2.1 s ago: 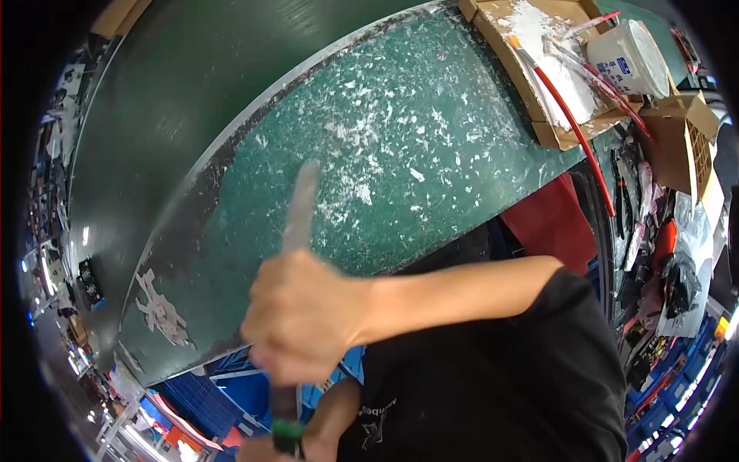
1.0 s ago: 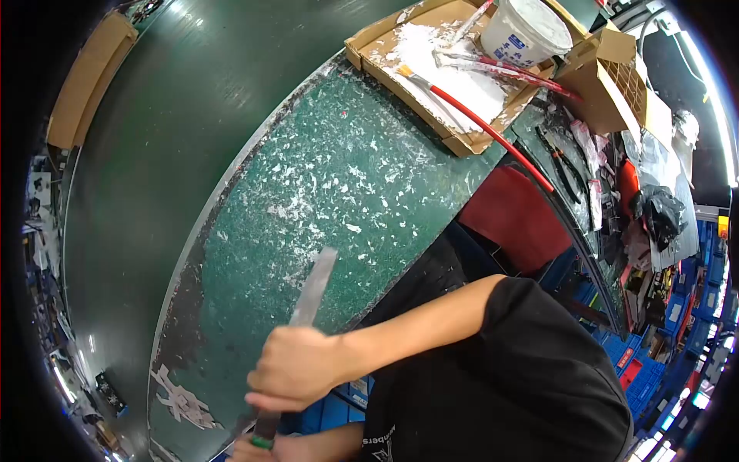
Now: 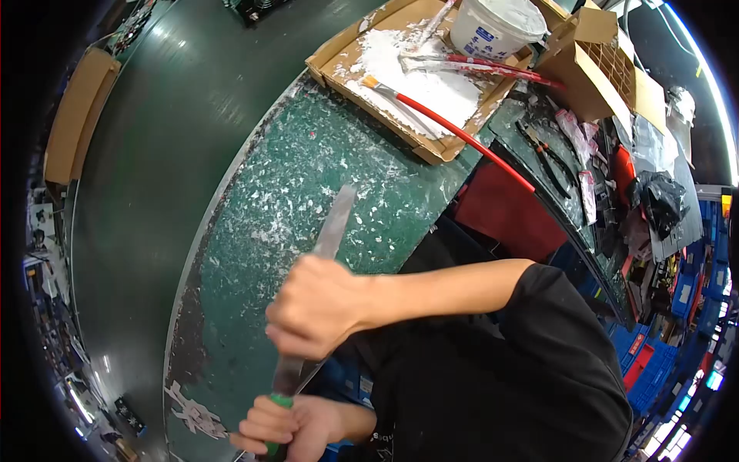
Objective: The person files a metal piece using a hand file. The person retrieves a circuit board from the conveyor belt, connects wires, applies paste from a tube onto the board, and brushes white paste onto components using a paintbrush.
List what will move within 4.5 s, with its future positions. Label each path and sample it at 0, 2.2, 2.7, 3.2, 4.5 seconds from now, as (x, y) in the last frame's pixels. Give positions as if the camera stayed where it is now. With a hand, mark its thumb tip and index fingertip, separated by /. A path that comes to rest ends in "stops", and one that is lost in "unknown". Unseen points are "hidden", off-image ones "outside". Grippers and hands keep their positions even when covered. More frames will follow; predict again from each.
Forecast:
metal hand file with green and black handle: (304, 318) hidden hidden (275, 386) (306, 390)
right hand: (277, 334)/(306, 318) (348, 194)/(350, 190) unknown

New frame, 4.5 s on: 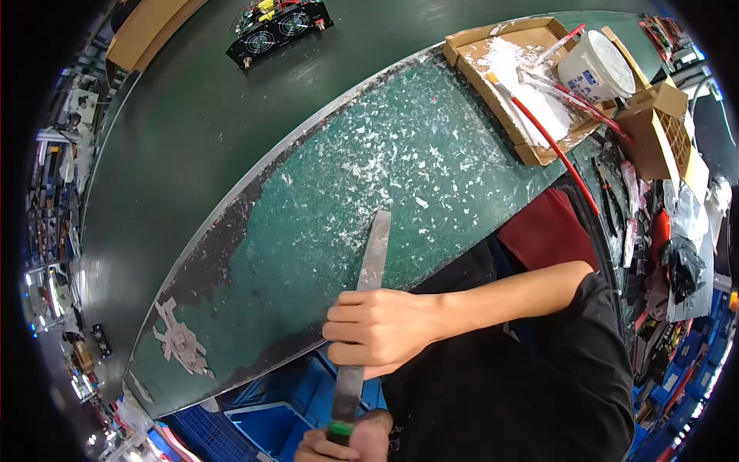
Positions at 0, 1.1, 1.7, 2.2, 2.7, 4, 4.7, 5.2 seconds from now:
metal hand file with green and black handle: (358, 335) (343, 296) (383, 266) (336, 327) (308, 354) (175, 418) (166, 380) (166, 380)
green circuit board with fan plate: (277, 21) (277, 21) (277, 21) (277, 21) (277, 21) (277, 21) (277, 21) (140, 114)
left hand: outside outside/(327, 423) (308, 413)/(329, 372) outside/(284, 438) outside/(255, 455) (195, 444)/(190, 434) (150, 233)/(137, 221) (164, 163)/(151, 142)
right hand: (360, 376)/(351, 348) (339, 295)/(342, 285) (379, 256)/(381, 243) (325, 342)/(331, 330) (304, 381)/(299, 363) (330, 367)/(321, 367) (326, 387)/(323, 379) (327, 309)/(327, 305)

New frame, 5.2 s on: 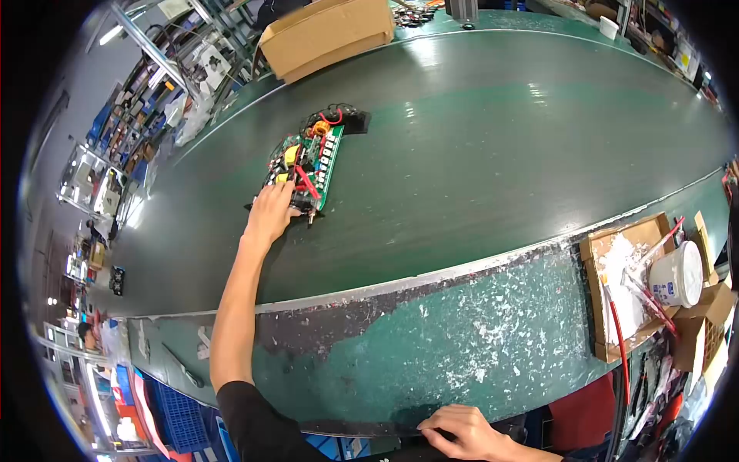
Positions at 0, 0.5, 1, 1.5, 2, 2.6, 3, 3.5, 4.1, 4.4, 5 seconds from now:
green circuit board with fan plate: (303, 165) (325, 174) (416, 368) (402, 362) (403, 358) (415, 365) (424, 365) stops
black socket panel: (344, 120) (356, 120) (455, 261) (478, 245) (536, 309) (557, 357) (552, 363) (558, 364) stops
red and black wire with white plug: hidden hidden hidden hidden (399, 376) (399, 376) hidden hidden hidden (470, 375) (486, 426)
red and black wire with white plug: hidden hidden hidden hidden hidden hidden hidden hidden hidden (462, 370) (475, 421)
left hand: (296, 211)/(291, 185) (308, 218)/(302, 198) (379, 456)/(384, 451) (327, 437)/(339, 425) (345, 406)/(309, 367) (352, 396)/(325, 350) (406, 394)/(398, 376) (425, 395)/(428, 392) (437, 368)/(438, 363) (437, 371)/(436, 374) (471, 420)/(463, 417)
right hand: (428, 433)/(428, 430) (450, 427)/(448, 423) (538, 439)/(536, 438) (505, 261)/(503, 235) (553, 325)/(563, 323) (570, 372)/(576, 354) (569, 401)/(572, 382) (544, 427)/(547, 423) (537, 436)/(536, 433) (533, 444)/(532, 438) (470, 438)/(483, 418)

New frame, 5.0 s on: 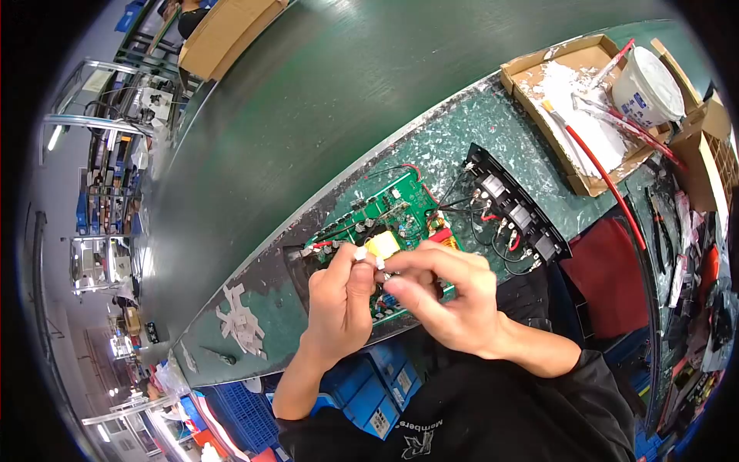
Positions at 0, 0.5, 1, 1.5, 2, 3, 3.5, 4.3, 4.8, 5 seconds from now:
red and black wire with white plug: (361, 254) (269, 202) (352, 163) (385, 171) (397, 191) (397, 191) (396, 192) (394, 195) (396, 194) (389, 194)
red and black wire with white plug: (381, 267) (425, 262) (435, 301) (432, 305) (428, 310) (418, 316) (420, 319) (422, 317) (422, 321) (432, 313)
left hand: (365, 261)/(371, 266) (264, 207)/(304, 233) (341, 161)/(365, 172) (377, 170)/(377, 168) (391, 189)/(389, 190) (390, 184)/(383, 189) (395, 189)/(392, 189) (388, 197)/(389, 190) stops
right hand: (388, 293)/(386, 259) (426, 268)/(418, 264) (438, 297)/(434, 292) (436, 297)/(434, 288) (439, 301)/(436, 291) (433, 306)/(432, 296) (434, 309)/(430, 300) (430, 307)/(427, 300) (425, 316)/(423, 306) (432, 309)/(430, 297)

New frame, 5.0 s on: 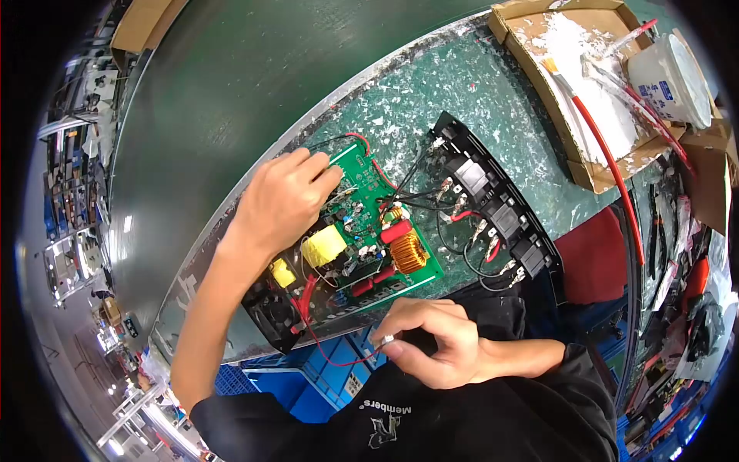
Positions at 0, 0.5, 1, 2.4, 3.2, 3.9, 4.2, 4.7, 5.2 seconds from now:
red and black wire with white plug: (330, 175) (306, 179) stops
red and black wire with white plug: (387, 340) (376, 323) (328, 183) (338, 176) (325, 211) stops
pink and white paste tube: hidden hidden hidden hidden (676, 307) (679, 295) (650, 269) (359, 139) (375, 133)
left hand: (321, 187)/(327, 179) (356, 334)/(355, 302) (320, 195)/(315, 193) (330, 186)/(322, 188) (253, 253)/(258, 235) (254, 269)/(257, 254) (255, 273)/(256, 261) (255, 269)/(256, 257) (253, 269)/(254, 255)
right hand: (385, 347)/(381, 335) (371, 334)/(362, 317) (432, 308)/(416, 298) (439, 313)/(422, 309) (681, 286)/(686, 277) (673, 303)/(670, 305) (649, 279)/(654, 247) (370, 135)/(362, 124) (382, 135)/(381, 124)

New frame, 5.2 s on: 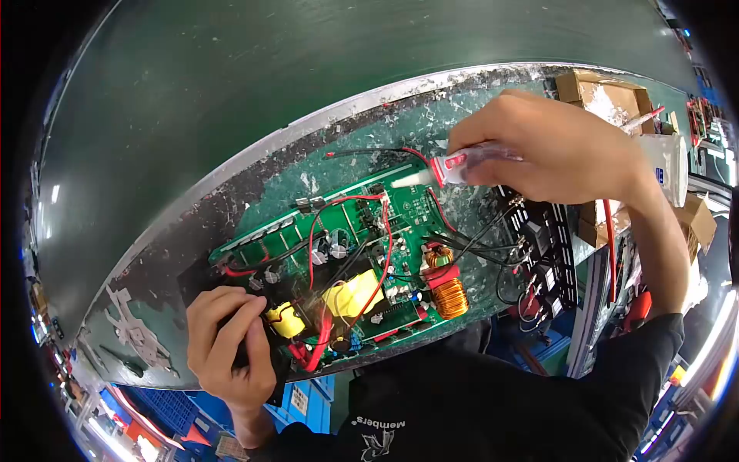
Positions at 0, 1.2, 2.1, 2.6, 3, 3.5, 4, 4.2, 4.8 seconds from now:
pink and white paste tube: (462, 166) (455, 178) (436, 178) (422, 183) (413, 186) (402, 190) (406, 189) (408, 189) (412, 188)
left hand: (251, 320)/(255, 302) (243, 326)/(240, 300) (225, 328)/(225, 301) (221, 327)/(217, 302) unknown
right hand: (476, 174)/(470, 158) (455, 193)/(450, 175) (475, 188)/(462, 180) (477, 174)/(467, 162) (470, 172)/(466, 162) (461, 165)/(460, 157) (458, 161)/(460, 153) (458, 158)/(462, 152) (464, 150)/(472, 146)

